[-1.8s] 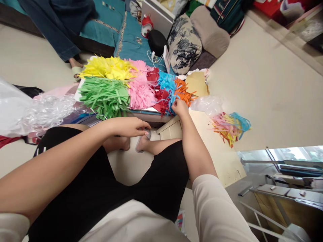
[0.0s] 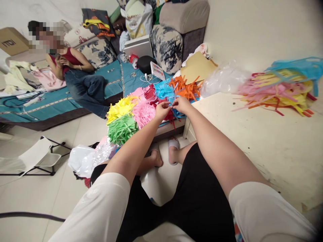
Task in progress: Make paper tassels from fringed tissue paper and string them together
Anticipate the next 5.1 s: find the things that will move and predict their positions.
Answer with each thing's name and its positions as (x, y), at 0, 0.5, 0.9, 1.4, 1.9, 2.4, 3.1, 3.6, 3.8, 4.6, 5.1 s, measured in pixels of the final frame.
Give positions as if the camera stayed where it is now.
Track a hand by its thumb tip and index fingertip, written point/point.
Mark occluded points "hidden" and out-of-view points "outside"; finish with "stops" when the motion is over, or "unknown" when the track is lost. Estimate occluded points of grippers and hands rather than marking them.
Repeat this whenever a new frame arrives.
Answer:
blue fringed tissue paper sheet: (172, 106) (171, 106) (171, 107) (172, 106) (172, 106) (171, 105) (174, 101) (172, 96) (174, 95) (215, 98) (264, 172)
left hand: (173, 107)/(171, 104) (173, 107)/(171, 104) (172, 107)/(171, 104) (173, 107)/(171, 105) (171, 108)/(170, 105) (171, 108)/(170, 105) (172, 102)/(173, 102) (179, 103)/(172, 100) (183, 104)/(175, 100) (164, 104)/(159, 93) (251, 164)/(240, 154)
right hand: (173, 108)/(171, 106) (172, 108)/(170, 106) (173, 108)/(170, 106) (174, 106)/(171, 107) (174, 106)/(172, 107) (174, 107)/(172, 107) (175, 103)/(173, 99) (173, 94)/(171, 88) (175, 88)/(175, 83) (231, 76)/(230, 81) (266, 151)/(286, 162)

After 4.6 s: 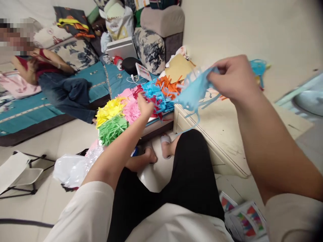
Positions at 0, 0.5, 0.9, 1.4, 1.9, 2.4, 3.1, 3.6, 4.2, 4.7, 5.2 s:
blue fringed tissue paper sheet: (194, 92) (232, 143) (242, 140) (225, 132) (233, 136) (226, 129) (230, 139) (231, 144) (230, 145) (235, 144) (234, 143)
left hand: (153, 101)/(147, 92) (223, 139)/(217, 134) (228, 132)/(219, 129) (196, 112)/(201, 108) (218, 142)/(220, 142) (193, 121)/(193, 122) (217, 154)/(224, 139) (214, 147)/(225, 139) (221, 142)/(220, 142) (224, 135)/(231, 133) (236, 165)/(236, 147)
right hand: (203, 74)/(204, 78) (231, 127)/(244, 133) (264, 150)/(255, 142) (239, 137)/(242, 131) (270, 136)/(267, 122) (236, 144)/(226, 137) (229, 154)/(226, 149) (238, 158)/(231, 159) (240, 147)/(237, 152) unknown

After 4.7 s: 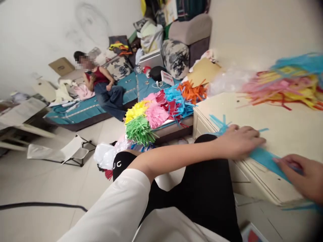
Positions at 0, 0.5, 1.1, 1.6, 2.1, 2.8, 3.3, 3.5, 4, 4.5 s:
blue fringed tissue paper sheet: (265, 159) (264, 158) (253, 151) (259, 156) (263, 157) stops
left hand: (249, 146)/(260, 145) (264, 185)/(267, 164) (263, 188)/(261, 161) (261, 183)/(260, 157) (262, 183)/(260, 155) (248, 152)/(254, 149) (246, 149)/(253, 148) (245, 149)/(253, 146) (247, 147)/(256, 148) (244, 145)/(255, 150)

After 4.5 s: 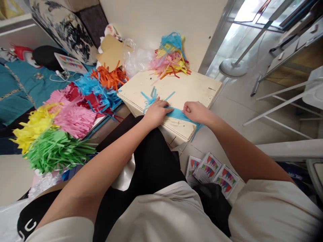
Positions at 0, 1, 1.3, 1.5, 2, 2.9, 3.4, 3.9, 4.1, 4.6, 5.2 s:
left hand: (165, 111)/(173, 111) (167, 115)/(174, 108) (171, 124)/(176, 114) (169, 124)/(171, 113) (168, 120)/(171, 115) (163, 120)/(165, 124) (163, 114)/(165, 116) (163, 115)/(166, 111) (162, 115)/(166, 109) (163, 114)/(165, 109) (162, 114)/(168, 113)
right hand: (184, 111)/(185, 114) (173, 126)/(175, 113) (173, 127)/(175, 113) (173, 126)/(176, 113) (182, 122)/(180, 116) (176, 128)/(175, 125) (180, 119)/(181, 123) (180, 114)/(183, 120) stops

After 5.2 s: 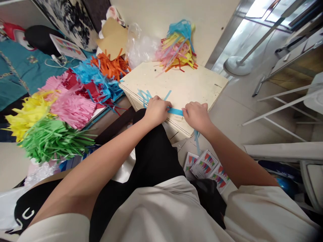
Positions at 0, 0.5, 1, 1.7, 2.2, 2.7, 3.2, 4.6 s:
left hand: (166, 109)/(171, 108) (168, 110)/(172, 112) (181, 119)/(176, 105) (174, 115)/(171, 103) unknown
right hand: (184, 108)/(184, 114) (184, 109)/(184, 112) (185, 103)/(184, 101) (181, 115)/(177, 103) (181, 109)/(178, 109) (179, 108)/(178, 108) (179, 109)/(177, 106) (182, 105)/(185, 111)

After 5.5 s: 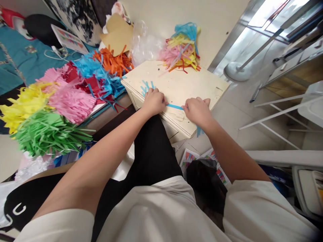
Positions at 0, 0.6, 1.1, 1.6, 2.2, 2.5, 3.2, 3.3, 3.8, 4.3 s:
blue fringed tissue paper sheet: (175, 106) (176, 107) (182, 106) (176, 106) (175, 113) (174, 116) (172, 112) stops
left hand: (166, 103)/(162, 104) (168, 103)/(168, 104) (169, 112)/(170, 112) (169, 113)/(170, 108) (166, 116)/(171, 114) (166, 114)/(169, 116) (162, 109)/(167, 112) (162, 109)/(167, 111) (162, 109)/(166, 111) (163, 113)/(167, 114)
right hand: (184, 105)/(185, 111) (184, 107)/(179, 105) (173, 116)/(170, 105) (179, 114)/(176, 106) (172, 117)/(177, 115) (173, 117)/(175, 117) (178, 113)/(176, 116) (179, 113)/(177, 115) (180, 110)/(182, 117) (179, 115)/(173, 113)

